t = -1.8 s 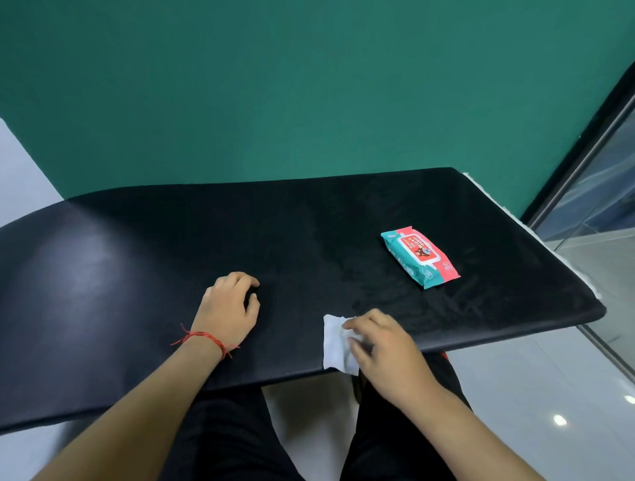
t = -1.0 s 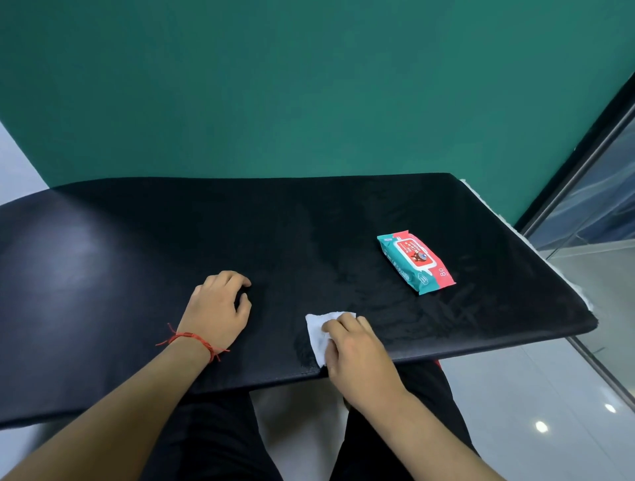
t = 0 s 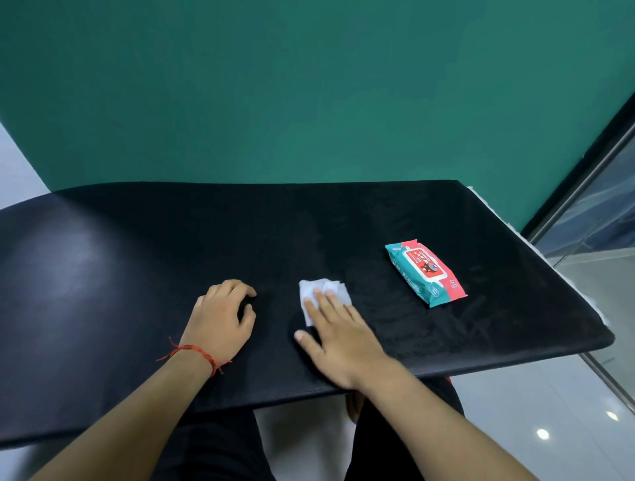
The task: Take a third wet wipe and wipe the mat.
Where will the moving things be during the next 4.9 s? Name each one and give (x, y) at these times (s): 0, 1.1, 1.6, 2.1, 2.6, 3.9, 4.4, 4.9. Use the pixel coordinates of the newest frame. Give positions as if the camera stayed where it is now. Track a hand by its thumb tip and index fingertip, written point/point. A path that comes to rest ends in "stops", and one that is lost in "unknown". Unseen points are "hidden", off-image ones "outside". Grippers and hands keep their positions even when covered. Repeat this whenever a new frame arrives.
white wet wipe: (323, 299) (295, 261) (286, 245) (288, 240) (298, 223) (311, 184) (227, 189) (250, 188)
left hand: (246, 308)/(252, 298) (227, 281)/(221, 262) (228, 280)/(222, 261) (227, 281)/(222, 263) (228, 282)/(222, 265) (228, 285)/(223, 266) (228, 285)/(223, 266) (228, 278)/(223, 257)
right hand: (300, 332)/(311, 295) (270, 291)/(284, 259) (262, 273)/(275, 245) (259, 269)/(277, 240) (266, 246)/(288, 224) (280, 191)/(303, 183) (202, 210)/(216, 192) (222, 206)/(240, 190)

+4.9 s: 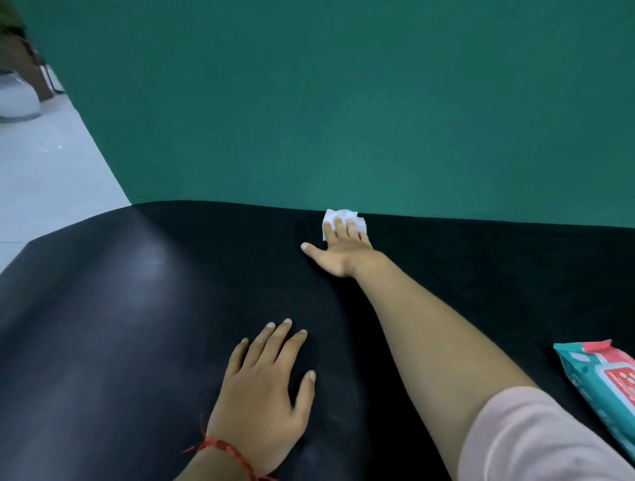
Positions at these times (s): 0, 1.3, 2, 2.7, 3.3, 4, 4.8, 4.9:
white wet wipe: (343, 222) (335, 298) (297, 371) (277, 367) (360, 388) (400, 466) outside outside
left hand: (311, 371)/(305, 329) (229, 343)/(230, 318) stops
right hand: (306, 244)/(328, 221) (305, 339)/(320, 295) (270, 450)/(276, 370) (230, 458)/(255, 363) (315, 457)/(336, 375) outside/(373, 446) outside outside

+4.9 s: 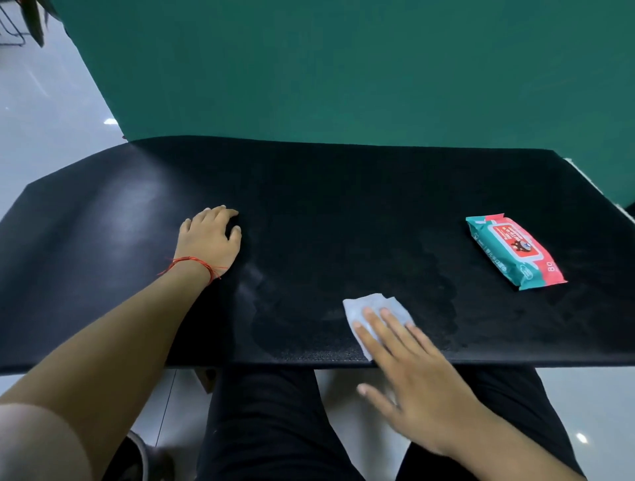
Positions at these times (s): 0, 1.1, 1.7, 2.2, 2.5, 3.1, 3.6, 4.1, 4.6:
white wet wipe: (376, 319) (595, 327) (466, 308) (373, 308) (434, 289) (414, 255) (365, 247) (409, 235) (388, 197)
black leather mat: (284, 243) (388, 248) (360, 249) stops
left hand: (235, 227)/(234, 214) (393, 234)/(387, 215) (370, 240)/(369, 223) (310, 235)/(301, 219) (310, 234)/(300, 219) (310, 234)/(301, 219) (312, 235)/(301, 220) (311, 236)/(300, 222) (311, 239)/(303, 225)
right hand: (362, 387)/(360, 322) (611, 393)/(568, 333) (460, 385)/(446, 303) (352, 370)/(354, 307) (401, 340)/(412, 286) (380, 292)/(395, 251) (333, 288)/(347, 246) (367, 265)/(390, 233) (358, 217)/(371, 196)

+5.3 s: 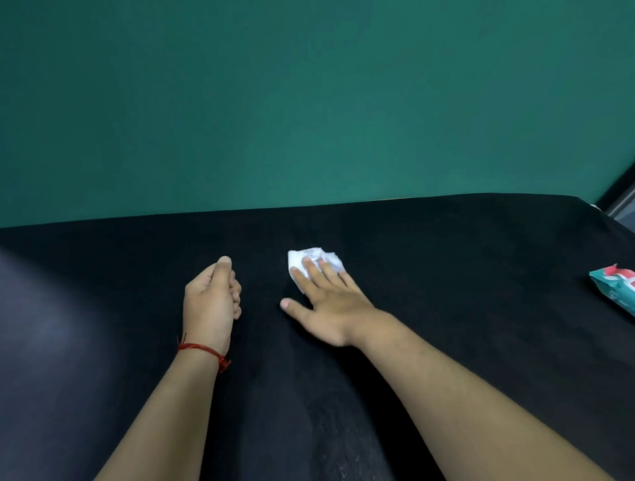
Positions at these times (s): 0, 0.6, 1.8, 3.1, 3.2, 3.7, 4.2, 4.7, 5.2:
white wet wipe: (315, 264) (298, 260) (323, 206) (253, 238) (265, 231) (211, 242) (270, 254) (208, 295) (272, 272)
left hand: (225, 260)/(232, 285) (231, 255)/(236, 283) (222, 252)/(227, 283) (155, 260)/(186, 277) (153, 260)/(185, 277) (141, 258)/(174, 275) (135, 269)/(160, 280) (106, 295)/(129, 319) (120, 383)/(125, 346)
right hand: (286, 300)/(297, 264) (263, 300)/(281, 261) (294, 222)/(311, 205) (227, 272)/(240, 242) (236, 262)/(252, 234) (195, 288)/(194, 246) (239, 290)/(255, 255) (175, 351)/(187, 300) (228, 312)/(256, 268)

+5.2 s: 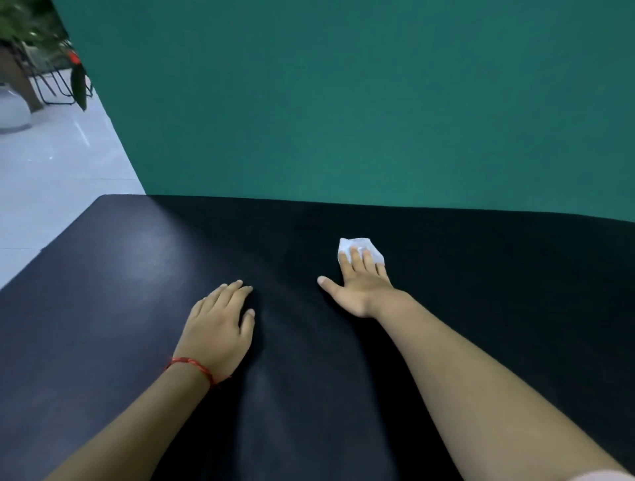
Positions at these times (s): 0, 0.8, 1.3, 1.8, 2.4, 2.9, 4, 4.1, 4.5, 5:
white wet wipe: (359, 253) (357, 287) (319, 327) (334, 306) (371, 355) (307, 412) (379, 461) (387, 430) outside (438, 464)
right hand: (323, 277)/(344, 249) (324, 321)/(344, 283) (290, 377)/(301, 323) (287, 356)/(313, 305) (337, 407)/(354, 347) outside/(280, 413) outside/(358, 446) outside/(366, 415) outside outside/(418, 463)

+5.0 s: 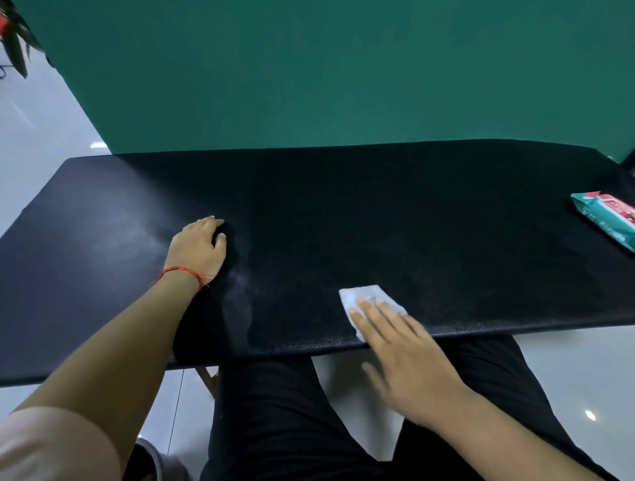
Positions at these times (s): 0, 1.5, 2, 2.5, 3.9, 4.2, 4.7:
white wet wipe: (370, 308) (493, 279) (510, 258) (509, 259) (276, 227) (299, 229) (380, 223)
teal and pink wet wipes pack: (609, 217) outside outside (629, 242) (395, 162) stops
black leather mat: (325, 240) (325, 240) (325, 240) (325, 240) (325, 240) (339, 255) (405, 254)
left hand: (219, 235)/(220, 223) (499, 261)/(499, 243) (506, 239)/(510, 241) (502, 242)/(511, 242) (260, 219)/(261, 217) (280, 220)/(288, 226) (361, 214)/(365, 214)
right hand: (366, 366)/(356, 310) (631, 220)/outside (627, 239)/outside (604, 257)/(616, 269) (333, 223)/(330, 197) (338, 228)/(337, 206) (413, 216)/(409, 207)

